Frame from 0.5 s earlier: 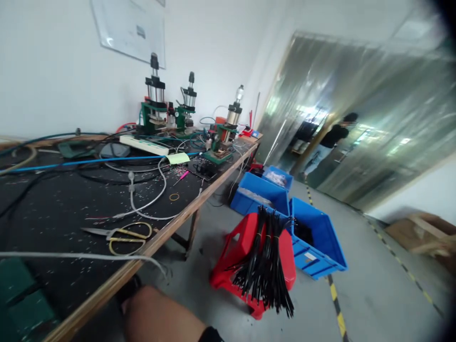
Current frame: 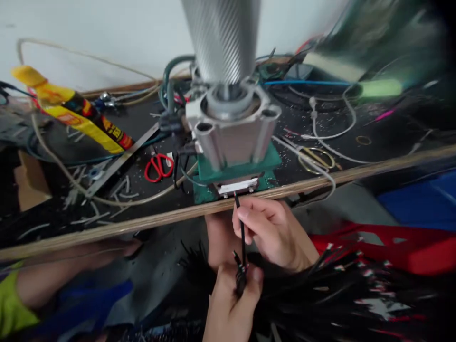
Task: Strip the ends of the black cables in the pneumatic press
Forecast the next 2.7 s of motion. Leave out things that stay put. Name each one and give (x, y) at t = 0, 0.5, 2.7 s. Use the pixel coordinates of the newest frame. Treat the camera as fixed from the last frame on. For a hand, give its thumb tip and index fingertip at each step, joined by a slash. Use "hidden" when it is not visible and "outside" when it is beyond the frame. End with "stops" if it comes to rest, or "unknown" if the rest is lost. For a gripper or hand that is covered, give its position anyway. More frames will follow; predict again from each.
bundle of black cables: (299, 293) (291, 283) (292, 288)
left hand: (258, 265)/(255, 278) (262, 260)/(264, 274) (256, 258)/(256, 271)
right hand: (234, 205)/(238, 235) (231, 191)/(238, 220) (220, 192)/(241, 218)

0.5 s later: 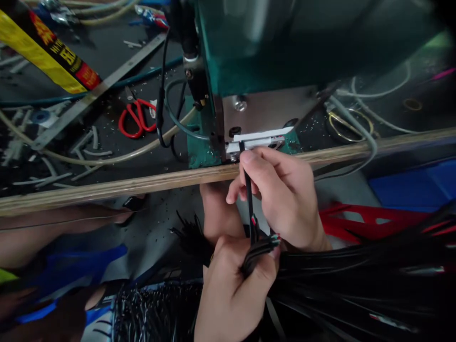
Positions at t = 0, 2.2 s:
left hand: (270, 240)/(267, 254) (264, 238)/(258, 250)
right hand: (239, 148)/(246, 191) (224, 145)/(254, 187)

